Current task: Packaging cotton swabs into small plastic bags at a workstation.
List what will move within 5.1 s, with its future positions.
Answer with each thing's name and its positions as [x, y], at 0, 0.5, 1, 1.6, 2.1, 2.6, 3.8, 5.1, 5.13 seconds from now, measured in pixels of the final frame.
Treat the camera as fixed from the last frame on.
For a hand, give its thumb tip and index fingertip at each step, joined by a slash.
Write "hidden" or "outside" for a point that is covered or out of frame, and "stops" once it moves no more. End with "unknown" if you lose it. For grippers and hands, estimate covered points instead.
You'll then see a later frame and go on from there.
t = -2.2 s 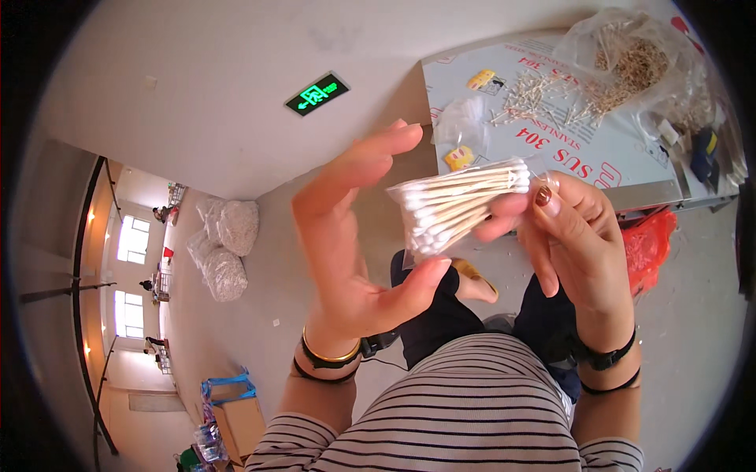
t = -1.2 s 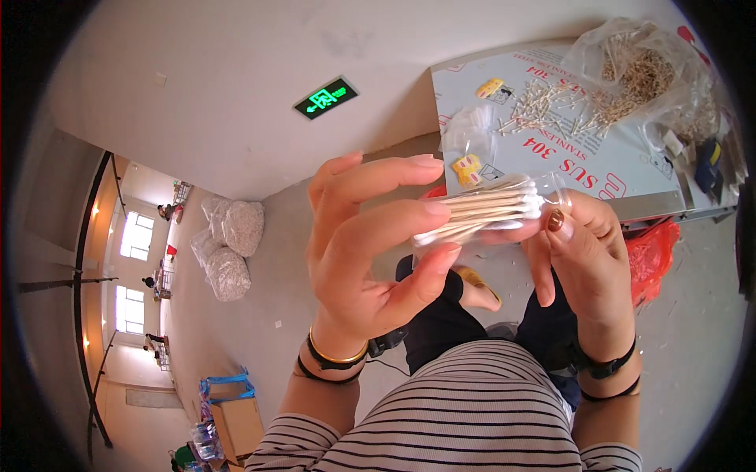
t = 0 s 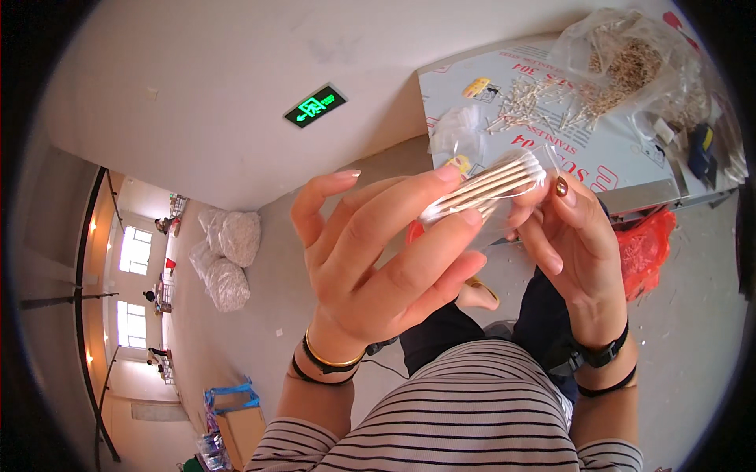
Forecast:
small clear bag of cotton swabs: [487, 189] [482, 200] [487, 209] [483, 219] [499, 213] [507, 216] [500, 246] [473, 284] [472, 285]
left hand: [468, 251]/[455, 214] [461, 290]/[409, 224] [457, 298]/[401, 240] [452, 284]/[390, 252] [453, 274]/[416, 263] [477, 254]/[459, 164] [495, 288]/[488, 249] [465, 316]/[463, 292] [463, 317]/[463, 293]
right hand: [559, 181]/[497, 187] [557, 174]/[499, 185] [560, 184]/[506, 194] [554, 203]/[499, 219] [559, 213]/[509, 226] [577, 224]/[526, 225] [544, 268]/[557, 232] [535, 306]/[531, 292] [531, 305]/[527, 293]

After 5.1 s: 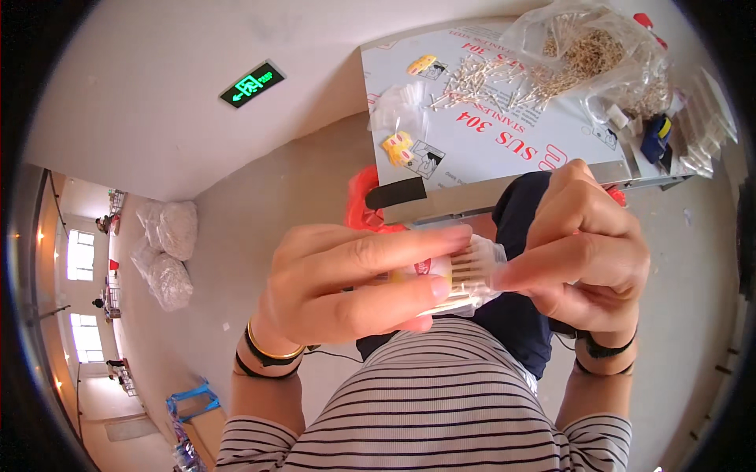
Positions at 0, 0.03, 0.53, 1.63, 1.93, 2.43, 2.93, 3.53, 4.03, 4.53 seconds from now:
small clear bag of cotton swabs: [442, 274] [440, 274] [421, 270] [357, 219] [369, 206] [373, 193] [381, 202] [407, 211] [407, 198] [404, 219]
left hand: [431, 308]/[434, 286] [430, 309]/[433, 286] [421, 306]/[422, 281] [336, 224]/[342, 197] [341, 191]/[361, 175] [355, 194]/[366, 163] [341, 195]/[380, 173] [393, 195]/[431, 204] [417, 217]/[399, 184] [409, 241]/[401, 205]
right hand: [513, 295]/[508, 280] [510, 295]/[504, 281] [489, 282]/[481, 267] [425, 233]/[439, 212] [416, 214]/[429, 177] [423, 189]/[415, 168] [428, 160]/[407, 134] [414, 193]/[406, 188] [426, 190]/[418, 181] [431, 223]/[412, 206]

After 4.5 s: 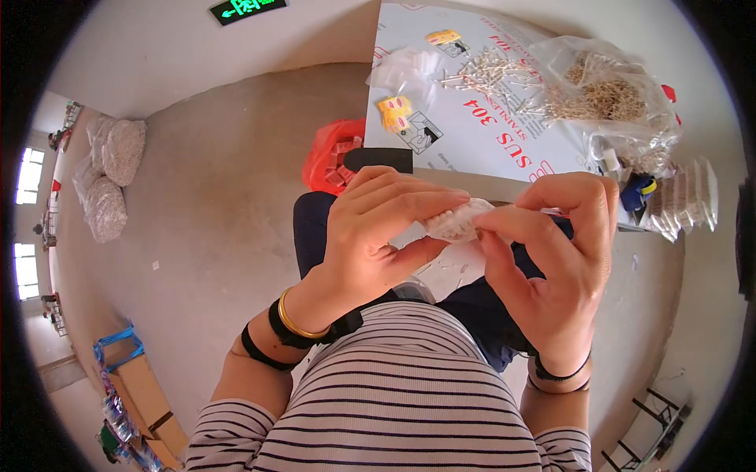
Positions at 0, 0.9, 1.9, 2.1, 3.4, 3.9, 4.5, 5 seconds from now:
small clear bag of cotton swabs: [458, 221] [445, 233] [451, 213] [447, 186] [428, 183] stops
left hand: [440, 241]/[455, 202] [421, 248]/[437, 209] [444, 235]/[454, 195] [438, 197]/[439, 168] [426, 180]/[417, 181] [430, 178]/[416, 176] [421, 181]/[422, 173] [420, 175]/[415, 173]
right hand: [494, 238]/[494, 219] [487, 255]/[487, 241] [478, 224]/[479, 201] [472, 189]/[470, 179] [434, 180]/[441, 184] [433, 178]/[441, 182] [436, 179]/[437, 173] [435, 177]/[439, 173]

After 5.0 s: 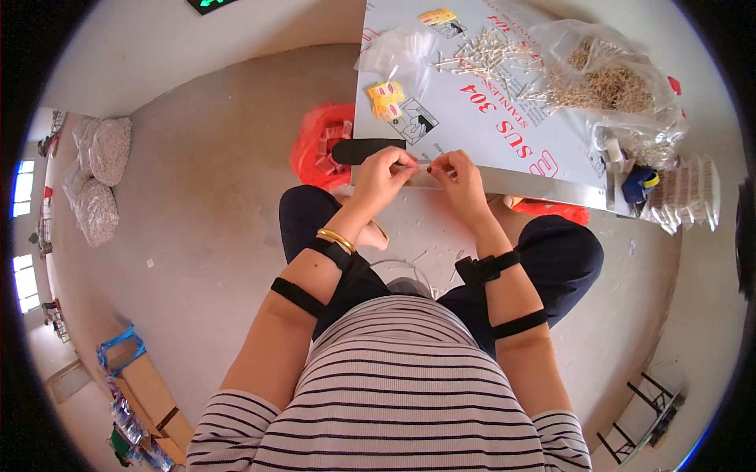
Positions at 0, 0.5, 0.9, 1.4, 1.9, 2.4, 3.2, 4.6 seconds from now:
small clear bag of cotton swabs: [422, 173] [424, 179] [433, 187] [423, 245] [421, 292] [425, 277] [393, 257] hidden
left hand: [414, 169]/[409, 167] [421, 172]/[410, 160] [433, 205]/[431, 193] [416, 253]/[423, 224] [384, 274]/[382, 290] [343, 258]/[374, 208] [377, 269]/[347, 194] [300, 172]/[294, 168]
right hand: [431, 171]/[435, 166] [445, 167]/[446, 165] [441, 200]/[447, 173] [447, 260]/[446, 232] [480, 302]/[502, 246] [450, 290]/[452, 247] [450, 250]/[444, 251] [443, 235]/[438, 228]

